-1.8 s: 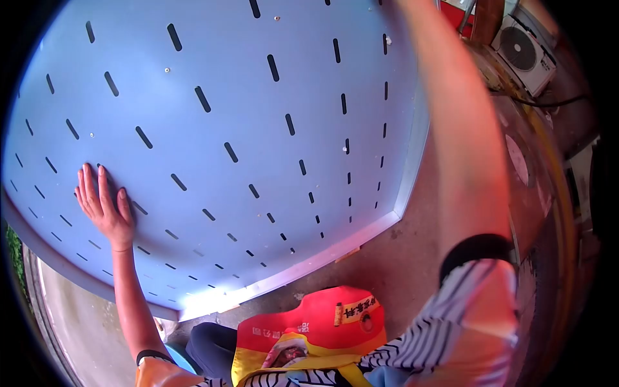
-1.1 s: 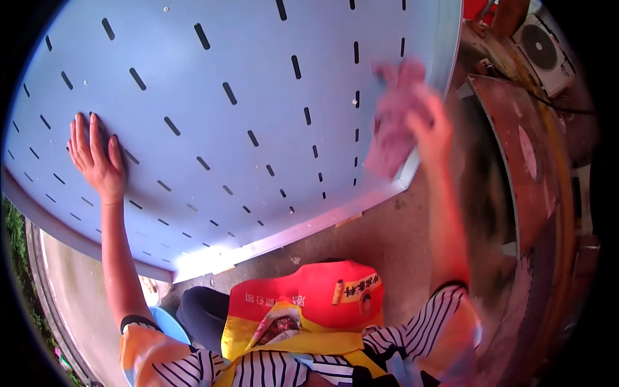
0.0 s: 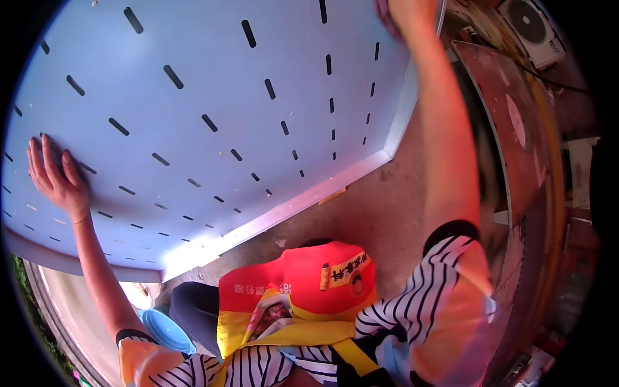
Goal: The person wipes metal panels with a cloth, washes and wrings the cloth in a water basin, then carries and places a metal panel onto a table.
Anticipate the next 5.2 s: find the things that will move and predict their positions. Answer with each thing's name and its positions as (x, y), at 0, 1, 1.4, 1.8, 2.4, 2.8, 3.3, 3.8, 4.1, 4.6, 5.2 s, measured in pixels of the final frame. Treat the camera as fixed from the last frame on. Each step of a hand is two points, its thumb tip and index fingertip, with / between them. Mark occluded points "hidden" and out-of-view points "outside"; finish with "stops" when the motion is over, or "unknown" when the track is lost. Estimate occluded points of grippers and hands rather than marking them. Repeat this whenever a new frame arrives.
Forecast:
mauve cleaning cloth: (387, 15) (390, 19) (379, 87) (202, 188) hidden (158, 250) hidden (90, 259) (160, 276) (71, 231) (94, 184)
left hand: (61, 148)/(44, 133) (59, 148)/(44, 133) (62, 149)/(47, 135) (85, 147)/(67, 128) (88, 283)/(76, 283) (77, 272)/(67, 270) (75, 281)/(66, 276) (72, 283)/(70, 273) (76, 271)/(68, 272) stops
right hand: outside outside (365, 83)/(388, 70) (208, 207)/(195, 208) unknown

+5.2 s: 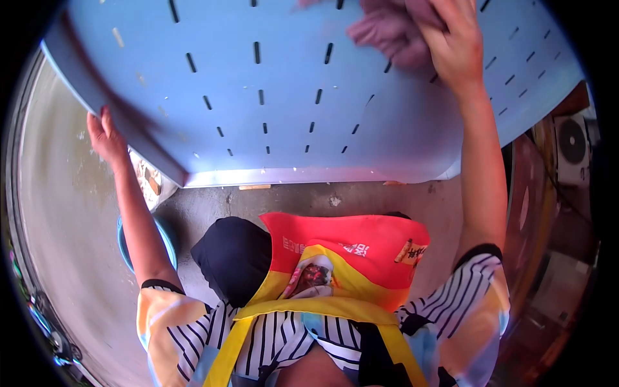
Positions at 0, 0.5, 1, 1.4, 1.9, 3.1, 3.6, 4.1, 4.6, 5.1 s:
mauve cleaning cloth: (395, 29) (357, 158) (373, 128) (409, 95) (350, 167) (357, 194) (422, 170) (398, 174) (413, 179) (342, 173)
left hand: (104, 109)/(98, 104) (241, 95)/(241, 67) (310, 277)/(314, 271) (267, 369)/(269, 371) (252, 197)/(250, 192) (347, 169)/(351, 169) (379, 191)/(379, 183) (362, 178)/(361, 173) (338, 160)/(341, 158) (316, 141)/(321, 137)
right hand: (393, 26)/(386, 3) (370, 165)/(365, 162) (353, 134)/(349, 124) (415, 101)/(416, 90) (362, 169)/(353, 162) (379, 179)/(388, 165) (432, 165)/(435, 150) (401, 171)/(416, 155) (409, 170)/(412, 165) (350, 176)/(349, 156)

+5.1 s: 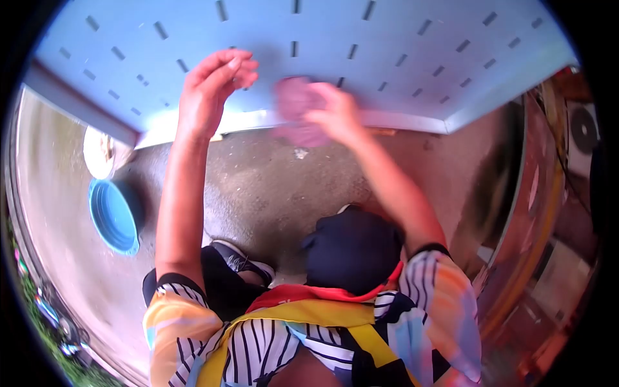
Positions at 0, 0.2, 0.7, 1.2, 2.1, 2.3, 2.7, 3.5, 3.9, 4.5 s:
mauve cleaning cloth: (300, 111) (382, 107) (228, 124) (176, 134) (265, 122) (264, 123) (265, 121) (216, 188) (199, 174) (315, 119)
left hand: (235, 60)/(249, 56) (208, 65)/(222, 61) (221, 210)/(229, 204) (212, 196)/(220, 189) (191, 124)/(182, 126) (190, 122)/(183, 125) (100, 159)/(98, 161) (180, 170)/(205, 158) (186, 169)/(204, 157) (230, 215)/(240, 188)
right hand: (311, 115)/(310, 88) (376, 119)/(381, 99) (234, 131)/(231, 111) (177, 139)/(178, 118) (271, 119)/(267, 100) (268, 120)/(264, 101) (266, 117)/(266, 99) (207, 157)/(207, 169) (228, 152)/(236, 155) (322, 126)/(312, 99)

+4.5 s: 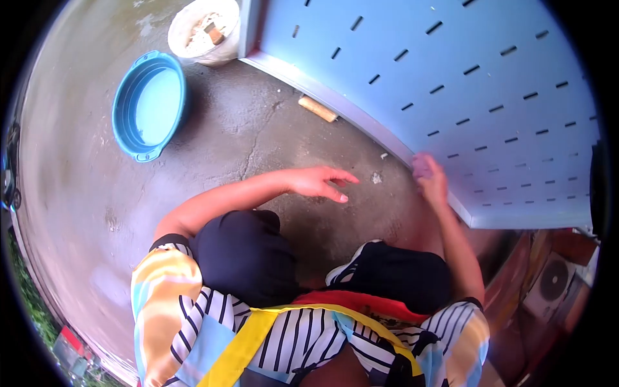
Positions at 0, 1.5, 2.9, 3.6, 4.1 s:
mauve cleaning cloth: (422, 166) (255, 65) (447, 205) (412, 164) (457, 202)
left hand: (345, 199)/(359, 181) (312, 188)/(323, 174) (310, 176)/(321, 164) (401, 202)/(407, 189) (402, 209)/(405, 198)
right hand: (423, 174)/(429, 151) (256, 57)/(256, 51) (451, 209)/(452, 196) (413, 171)/(411, 164) (450, 204)/(453, 199)

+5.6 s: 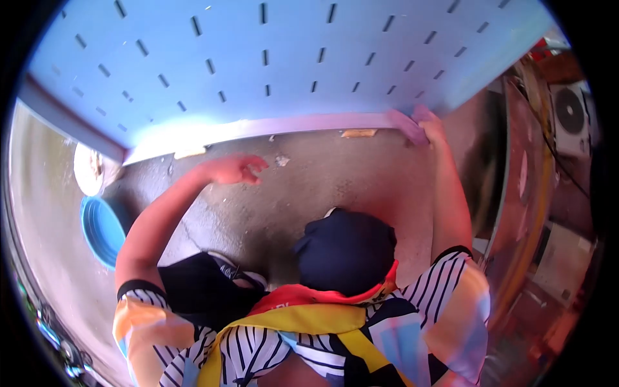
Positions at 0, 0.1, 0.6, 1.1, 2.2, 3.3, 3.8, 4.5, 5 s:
mauve cleaning cloth: (411, 125) (406, 126) (282, 126) (187, 137) (216, 196) (258, 190) (260, 224) (131, 270) (101, 237)
left hand: (260, 184)/(265, 167) (260, 187)/(266, 171) (221, 234)/(227, 214) (211, 238)/(219, 218) (206, 229)/(216, 214) (157, 190)/(172, 173) (156, 241)/(159, 230) (63, 326)/(65, 322) (75, 313)/(73, 308)
right hand: (417, 120)/(419, 107) (407, 119)/(410, 107) (253, 137)/(251, 115) (140, 158)/(144, 147) (171, 208)/(159, 206) (211, 207)/(197, 158) (226, 238)/(214, 215) (51, 303)/(52, 276) (82, 268)/(88, 249)

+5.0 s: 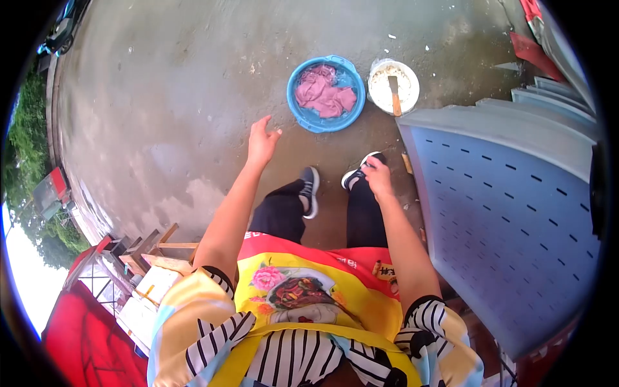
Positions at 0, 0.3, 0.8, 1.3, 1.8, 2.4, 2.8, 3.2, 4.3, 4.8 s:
mauve cleaning cloth: (324, 93) (324, 93) (323, 85) (323, 89) (313, 84) (324, 86) (325, 78) (301, 77) (307, 97) (301, 103)
left hand: (280, 132)/(271, 116) (307, 105)/(313, 97) (312, 94)/(313, 90) (315, 108)/(313, 106) (292, 105)/(299, 97) (322, 77)/(322, 76) (315, 80)/(318, 76) (286, 101)/(291, 91) (312, 94)/(318, 104) (299, 102)/(308, 109)
right hand: (360, 164)/(367, 155) (327, 118)/(331, 112) (336, 101)/(341, 95) (329, 109)/(327, 103) (329, 115)/(328, 101) (337, 84)/(340, 82) (338, 91)/(340, 88) (324, 104)/(328, 98) (324, 85)/(323, 83) (320, 89)/(317, 87)

